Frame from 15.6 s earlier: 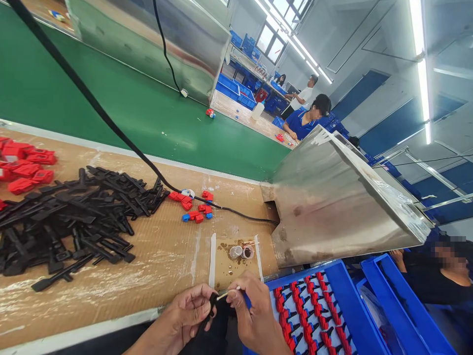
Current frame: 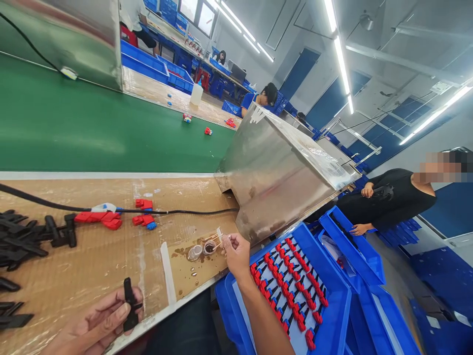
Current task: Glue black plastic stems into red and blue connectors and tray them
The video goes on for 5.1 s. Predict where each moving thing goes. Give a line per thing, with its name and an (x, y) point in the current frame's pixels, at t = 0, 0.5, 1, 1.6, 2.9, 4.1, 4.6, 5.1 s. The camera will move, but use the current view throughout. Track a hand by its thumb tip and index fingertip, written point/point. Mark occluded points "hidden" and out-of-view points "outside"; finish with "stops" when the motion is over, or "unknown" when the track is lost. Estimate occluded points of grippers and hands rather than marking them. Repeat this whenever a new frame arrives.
black plastic stem: hidden hidden (159, 278) (169, 279) (161, 297) (145, 297) (127, 299) (87, 306)
thin glue swab stick: (219, 245) (217, 242) (222, 248) (189, 285) (181, 304) (226, 243) (216, 245) (216, 245)
right hand: (221, 235)/(222, 241) (224, 236)/(226, 240) (228, 240)/(227, 243) (201, 276)/(191, 286) (191, 292)/(182, 308) (232, 243)/(226, 245) (220, 246)/(224, 231) (154, 239)/(152, 228)

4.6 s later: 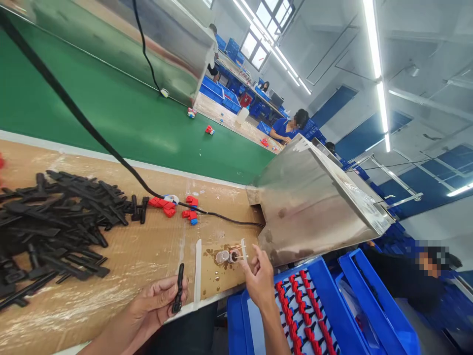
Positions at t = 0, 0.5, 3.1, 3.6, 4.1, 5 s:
black plastic stem: (179, 288) (153, 282) hidden hidden (155, 298) (169, 299)
red and blue connector: (191, 216) (191, 216) (194, 291) (192, 304) (191, 318) (184, 315)
left hand: (184, 289)/(187, 284) (154, 286)/(163, 277) unknown
right hand: (245, 262)/(250, 247) (196, 238)/(195, 228) (176, 310)/(178, 288) unknown

